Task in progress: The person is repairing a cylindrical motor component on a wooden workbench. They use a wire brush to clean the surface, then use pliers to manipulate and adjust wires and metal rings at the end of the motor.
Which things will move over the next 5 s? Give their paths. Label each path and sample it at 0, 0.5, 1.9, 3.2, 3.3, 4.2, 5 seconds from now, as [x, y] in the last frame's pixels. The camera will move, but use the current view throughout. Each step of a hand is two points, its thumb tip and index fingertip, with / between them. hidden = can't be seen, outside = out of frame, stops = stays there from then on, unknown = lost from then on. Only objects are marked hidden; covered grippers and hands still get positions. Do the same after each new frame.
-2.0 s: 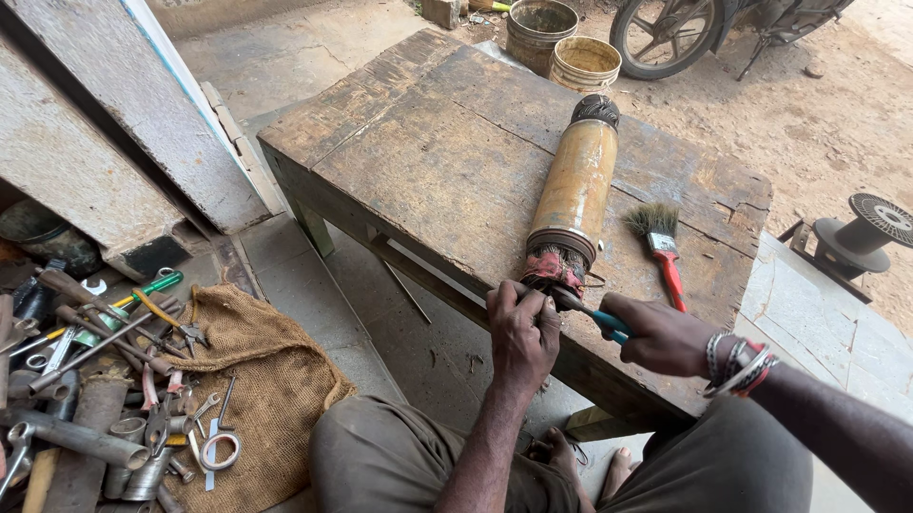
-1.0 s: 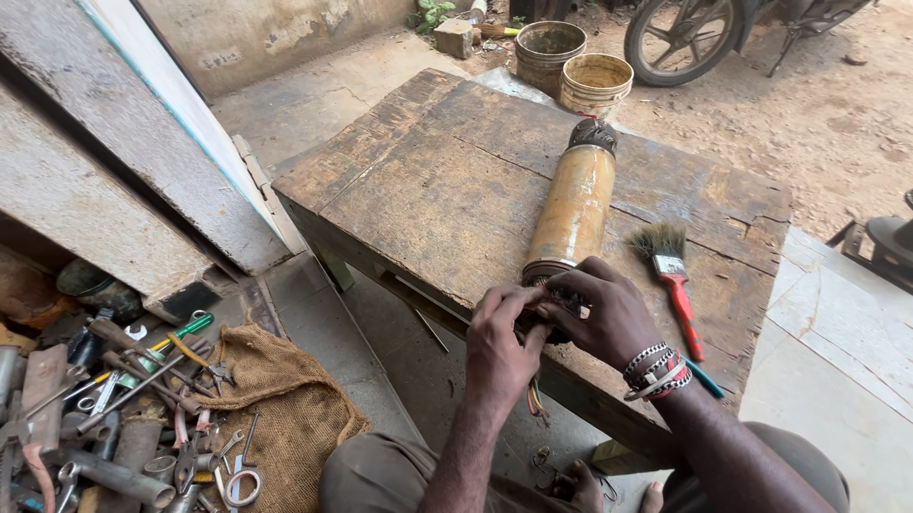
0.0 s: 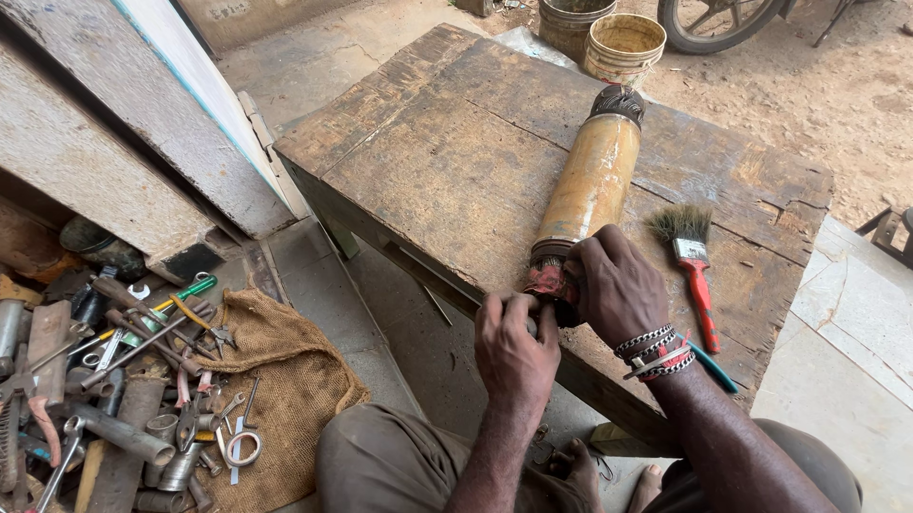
strip of brown binding cord: hidden hidden hidden [596, 306] [595, 304] [590, 286] [598, 279]
left hand: [551, 311]/[532, 307] [559, 323]/[544, 322] [555, 305]/[529, 268] [560, 312]/[538, 272] [560, 315]/[545, 281] [554, 321]/[543, 310] [559, 318]/[544, 308]
right hand: [568, 270]/[581, 258] [589, 257]/[589, 251] [575, 313]/[580, 276] [569, 313]/[575, 287] [569, 316]/[579, 295] [593, 288]/[600, 295] [617, 267]/[617, 288]

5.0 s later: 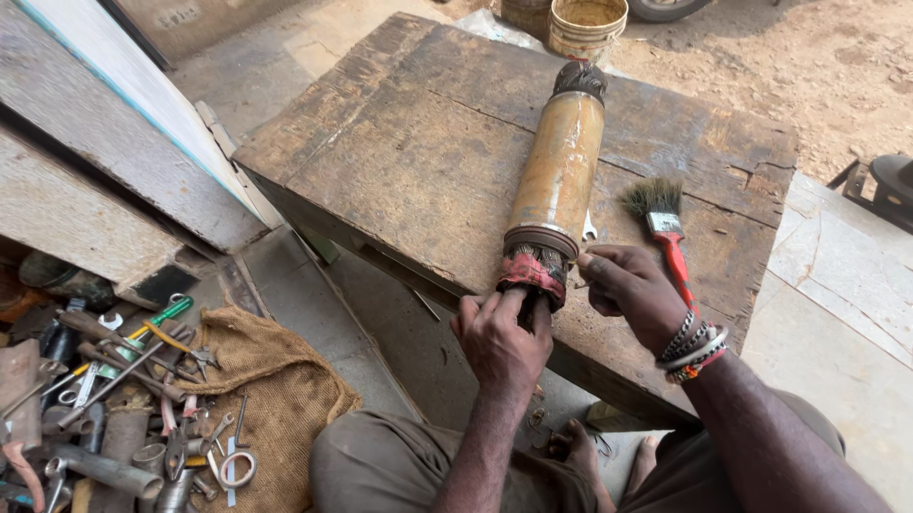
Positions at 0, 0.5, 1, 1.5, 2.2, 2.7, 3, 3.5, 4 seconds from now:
cylindrical motor stator: [559, 177] [559, 177] [559, 177] [559, 177] [549, 164] [528, 219] [528, 217] [524, 218] [528, 212]
cable bundle with colored leads: hidden hidden [517, 336] [518, 336] [525, 368] [452, 422] [458, 412] [458, 376] [474, 412]
strip of brown binding cord: [576, 261] [621, 237] [619, 391] hidden hidden hidden hidden hidden hidden
left hand: [542, 303]/[526, 295] [548, 317]/[533, 309] [543, 335]/[509, 307] [552, 337]/[514, 304] [571, 273]/[534, 191] [520, 324]/[480, 236] [527, 317]/[479, 235] [486, 391]/[448, 332] [480, 412]/[490, 390]
right hand: [594, 246]/[596, 268] [672, 223]/[669, 250] [641, 375]/[630, 370] [606, 225]/[609, 202] [545, 172]/[549, 139] [593, 199]/[597, 164] [585, 198]/[607, 157] [535, 333]/[495, 265] [530, 336]/[481, 273]

